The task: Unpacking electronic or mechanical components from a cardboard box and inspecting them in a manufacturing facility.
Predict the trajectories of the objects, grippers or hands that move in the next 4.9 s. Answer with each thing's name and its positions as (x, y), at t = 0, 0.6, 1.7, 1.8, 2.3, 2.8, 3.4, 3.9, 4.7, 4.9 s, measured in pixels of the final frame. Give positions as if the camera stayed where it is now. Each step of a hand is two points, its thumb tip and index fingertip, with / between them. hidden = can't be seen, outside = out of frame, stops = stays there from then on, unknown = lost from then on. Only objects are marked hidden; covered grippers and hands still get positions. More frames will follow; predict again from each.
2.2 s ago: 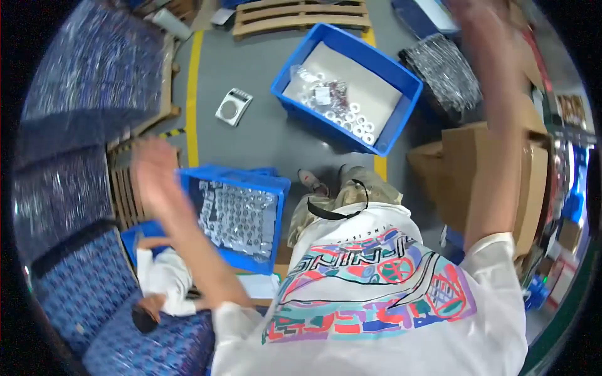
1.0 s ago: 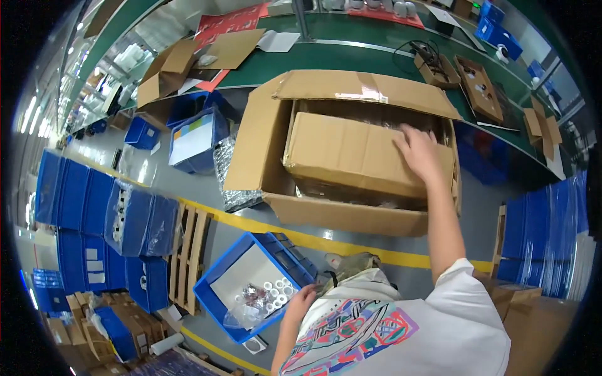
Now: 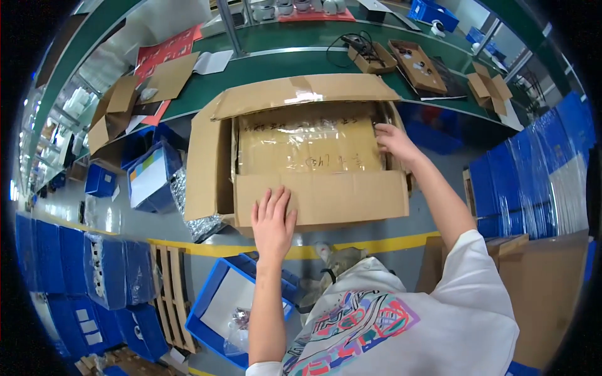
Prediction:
large brown cardboard box: (312, 155) (301, 182) (300, 181) (299, 182) (302, 186) (302, 179) (299, 182) (299, 182) (301, 182) (298, 187)
left hand: (293, 212)/(286, 192) (262, 216)/(266, 206) (278, 225)/(272, 211) (277, 228)/(271, 214) (277, 229)/(273, 216) (278, 232)/(272, 216) (277, 236)/(270, 220) stops
right hand: (375, 137)/(373, 125) (384, 169)/(355, 152) (349, 64)/(356, 51) (350, 65)/(357, 53) (346, 105)/(330, 92) (347, 69)/(344, 63) stops

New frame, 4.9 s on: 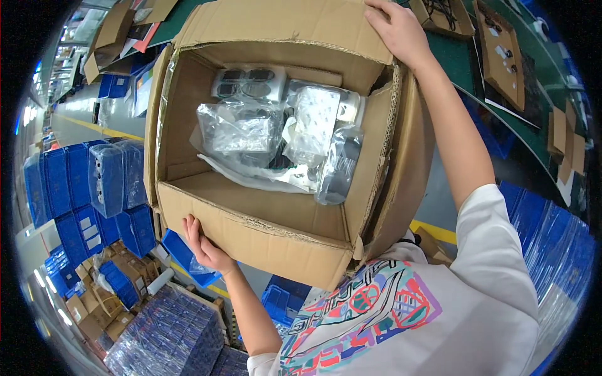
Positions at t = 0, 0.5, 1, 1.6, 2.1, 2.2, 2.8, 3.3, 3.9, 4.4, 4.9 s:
large brown cardboard box: (277, 144) (277, 142) (276, 142) (273, 142) (253, 155) (241, 158) (200, 200) (206, 168) (245, 136) (211, 148) (179, 337)
wrapped stack of sheets with black oval pads: (249, 84) (249, 84) (249, 84) (249, 84) (249, 84) (249, 84) (249, 84) (261, 78) (253, 81) (253, 82) (146, 147)
right hand: (372, 11)/(376, 6) (373, 13)/(376, 5) (373, 11)/(376, 6) (372, 11)/(374, 4) (375, 11)/(377, 4) (375, 11)/(377, 3) (290, 48)/(289, 29) (295, 71)/(300, 77) (280, 76)/(283, 81) (277, 71)/(281, 72) (213, 122)/(229, 83)

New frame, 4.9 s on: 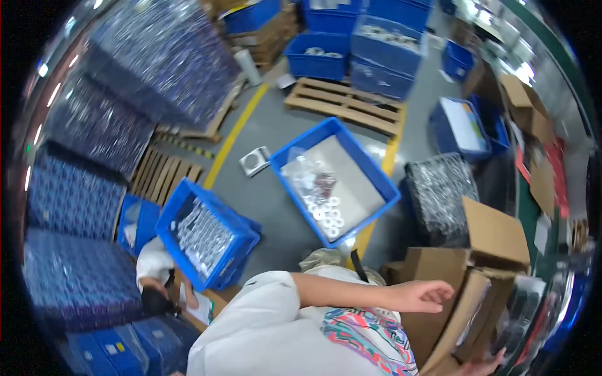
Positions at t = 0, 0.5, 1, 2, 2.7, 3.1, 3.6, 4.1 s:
wrapped stack of sheets with black oval pads: (515, 324) (285, 211) (208, 257) (250, 223) (225, 227) (221, 226) (232, 228) (220, 229)
left hand: (437, 310)/(452, 292) (251, 212)/(286, 199) (187, 261)/(210, 237) (226, 237)/(221, 215) (204, 220)/(231, 207) stops
right hand: (502, 348)/(505, 342) (294, 262)/(315, 215) (239, 287)/(226, 264) (295, 244)/(289, 235) (245, 266)/(242, 245) (241, 268)/(238, 248) (252, 260)/(246, 250) (241, 273)/(239, 256)

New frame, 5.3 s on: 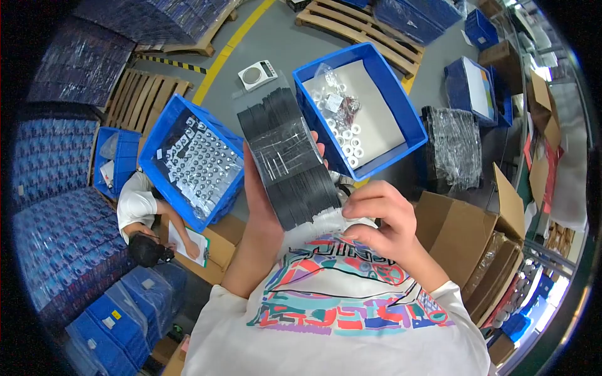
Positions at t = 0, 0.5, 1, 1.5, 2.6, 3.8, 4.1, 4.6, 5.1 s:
wrapped stack of sheets with black oval pads: (287, 158) (288, 155) (285, 153) (285, 152) (284, 154) (271, 165) (271, 166) (278, 158) (286, 157)
right hand: (342, 239)/(349, 211) (358, 213)/(351, 208) (341, 233)/(345, 206) (343, 228)/(344, 206) (360, 213)/(350, 212) (353, 231)/(354, 230) (355, 230)/(359, 227) (358, 220)/(352, 213) (341, 236)/(352, 211)

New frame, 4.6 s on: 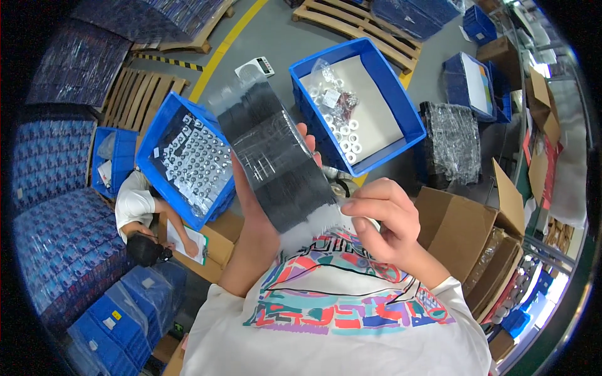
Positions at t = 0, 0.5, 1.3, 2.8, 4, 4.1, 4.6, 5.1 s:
wrapped stack of sheets with black oval pads: (274, 153) (282, 153) (282, 155) (296, 140) (291, 148) (291, 149) (293, 148) (295, 151)
right hand: (357, 217)/(350, 210) (339, 233)/(350, 207) (339, 239)/(350, 214) (354, 212)/(359, 186) (345, 233)/(348, 202) (345, 233)/(348, 203) (344, 237)/(348, 205) (345, 241)/(346, 219)

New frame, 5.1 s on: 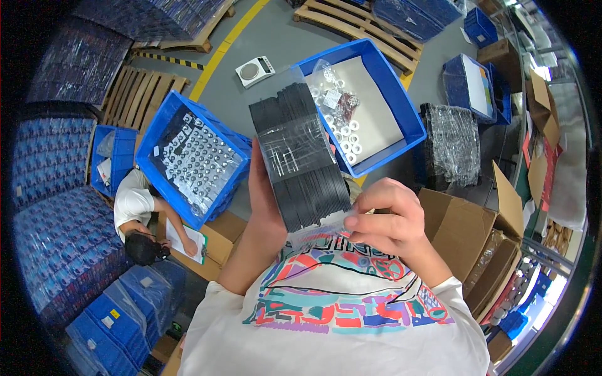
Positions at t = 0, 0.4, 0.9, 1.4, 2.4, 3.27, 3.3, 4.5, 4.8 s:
wrapped stack of sheets with black oval pads: (297, 152) (300, 153) (303, 156) (301, 157) (350, 135) (345, 136) (341, 136) (158, 187) (164, 180)
left hand: (262, 138)/(310, 125) (264, 141)/(312, 129) (265, 149)/(319, 139) (266, 149)/(314, 140) (310, 130)/(357, 121) (307, 134)/(352, 123) (303, 134)/(350, 123) (155, 197)/(172, 166) (163, 188)/(173, 162)
right hand: (346, 243)/(348, 220) (353, 242)/(355, 219) (358, 236)/(362, 221) (355, 222)/(356, 195) (412, 188)/(408, 170) (405, 195)/(403, 169) (401, 195)/(400, 168) (194, 231)/(179, 198) (193, 213)/(185, 190)

